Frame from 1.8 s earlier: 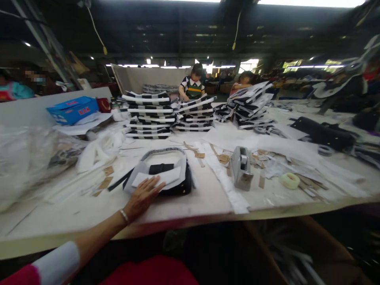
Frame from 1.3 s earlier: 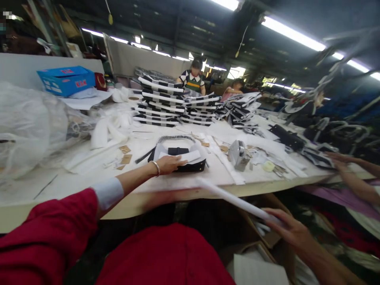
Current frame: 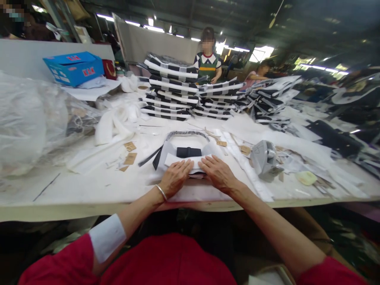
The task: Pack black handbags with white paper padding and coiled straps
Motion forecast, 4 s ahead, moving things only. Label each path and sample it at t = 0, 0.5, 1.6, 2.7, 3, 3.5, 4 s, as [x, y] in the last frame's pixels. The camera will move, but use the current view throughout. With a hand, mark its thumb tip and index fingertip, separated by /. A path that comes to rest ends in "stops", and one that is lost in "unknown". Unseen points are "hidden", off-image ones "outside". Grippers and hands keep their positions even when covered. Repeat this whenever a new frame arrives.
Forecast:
left hand: [187, 173]/[194, 163] [189, 175]/[195, 167] [191, 171]/[195, 163] [178, 175]/[185, 168] stops
right hand: [204, 171]/[198, 164] [206, 174]/[199, 166] [204, 168]/[197, 164] [189, 173]/[188, 174] [219, 174]/[213, 167] [258, 183]/[255, 184] [263, 179]/[261, 180]

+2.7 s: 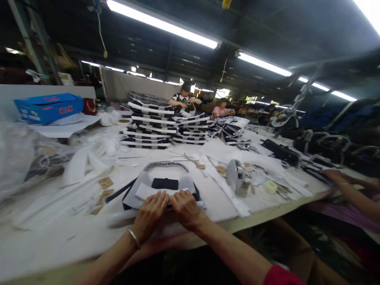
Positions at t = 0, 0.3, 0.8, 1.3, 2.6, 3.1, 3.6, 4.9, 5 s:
long white foam strip: [168, 208] [168, 208] [172, 205] [165, 208] [165, 192] [170, 205] [173, 205] hidden hidden
thin white paper band: hidden hidden [223, 183] [222, 184] hidden [178, 228] stops
left hand: [161, 206]/[168, 197] [159, 204]/[168, 197] [161, 205]/[169, 197] [160, 205]/[168, 196] [153, 199]/[159, 186] [168, 203]/[174, 195] [170, 205]/[175, 196] stops
right hand: [172, 202]/[171, 203] [199, 196]/[193, 190] [237, 201]/[235, 203] [239, 195]/[238, 198] unknown

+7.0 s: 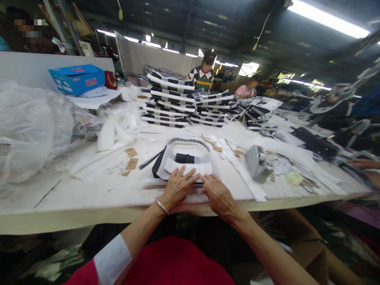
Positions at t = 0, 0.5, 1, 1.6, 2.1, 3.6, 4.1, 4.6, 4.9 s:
thin white paper band: [201, 188] [199, 186] [198, 196] [197, 180] [199, 169] [203, 168] [204, 168] [204, 168] [201, 168]
piece of clear tape: hidden hidden hidden hidden hidden hidden [264, 161] [250, 163] [239, 164]
left hand: [189, 183]/[201, 175] [198, 178]/[199, 176] stops
right hand: [205, 188]/[199, 185] [204, 184]/[202, 184] [206, 198]/[200, 202] [201, 179]/[200, 182] [201, 170]/[204, 173] [271, 162]/[272, 167] [265, 159]/[267, 162] unknown

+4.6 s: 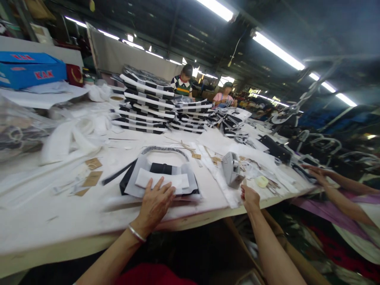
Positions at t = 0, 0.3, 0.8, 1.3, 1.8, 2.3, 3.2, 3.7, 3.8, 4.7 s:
thin white paper band: [178, 182] [177, 183] [179, 187] [178, 181] [179, 179] [179, 180] [181, 182] [183, 178] stops
piece of clear tape: [225, 172] [214, 175] [174, 184] [180, 168] hidden hidden hidden hidden hidden hidden
left hand: [172, 194]/[176, 190] [173, 195]/[176, 191] [173, 195]/[177, 189] [174, 195]/[175, 191] [174, 196]/[176, 192] [173, 195]/[177, 189] [133, 193]/[146, 183] [139, 204]/[151, 196] [139, 205]/[150, 196] [139, 184]/[137, 183]

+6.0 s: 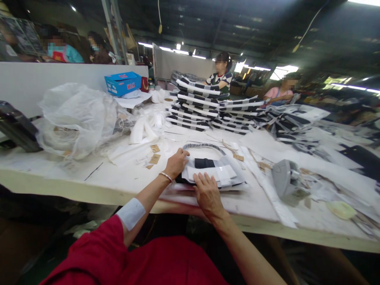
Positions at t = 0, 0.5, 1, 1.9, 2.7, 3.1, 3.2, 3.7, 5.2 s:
black handbag with white padding: [208, 169] [209, 170] [208, 171] [209, 164] [200, 165] [200, 165] [200, 164] [198, 162] [197, 156]
long white foam strip: hidden hidden hidden hidden [207, 179] [207, 178] [207, 177] [204, 173] [200, 161]
thin white paper band: [225, 173] [225, 173] [226, 174] [228, 167] [215, 167] [216, 166] [215, 166] [213, 162] [203, 156]
thin white paper band: hidden hidden hidden hidden [263, 176] [259, 174] [260, 173] [265, 185] [212, 214]
left hand: [188, 159]/[190, 155] [186, 186]/[194, 179] [184, 188]/[195, 181] [189, 178]/[198, 169] [177, 175]/[186, 167] [177, 175]/[184, 167] [176, 175]/[184, 167] [175, 173]/[180, 165] [172, 170]/[173, 160]
right hand: [196, 186]/[193, 175] [198, 188]/[194, 178] [199, 188]/[195, 178] [198, 176]/[198, 170] [276, 187]/[270, 187] [273, 189]/[266, 188] [274, 189]/[267, 188] [270, 189]/[266, 183] [207, 180]/[213, 170]

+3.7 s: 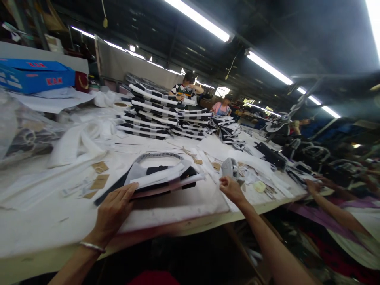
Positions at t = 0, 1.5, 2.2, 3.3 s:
black handbag with white padding: [159, 176] [158, 170] [171, 182] [171, 185]
long white foam strip: [166, 187] [161, 174] [180, 197] [174, 202]
thin white paper band: [175, 173] [165, 168] [191, 181] hidden
thin white paper band: [218, 184] [177, 228] [163, 237] [163, 237]
left hand: [131, 196]/[138, 184] [126, 193]/[128, 180] [155, 199]/[162, 190] [158, 206]/[165, 194]
right hand: [222, 186]/[219, 181] [171, 192]/[176, 180] [183, 215]/[176, 213] [160, 165]/[164, 163]

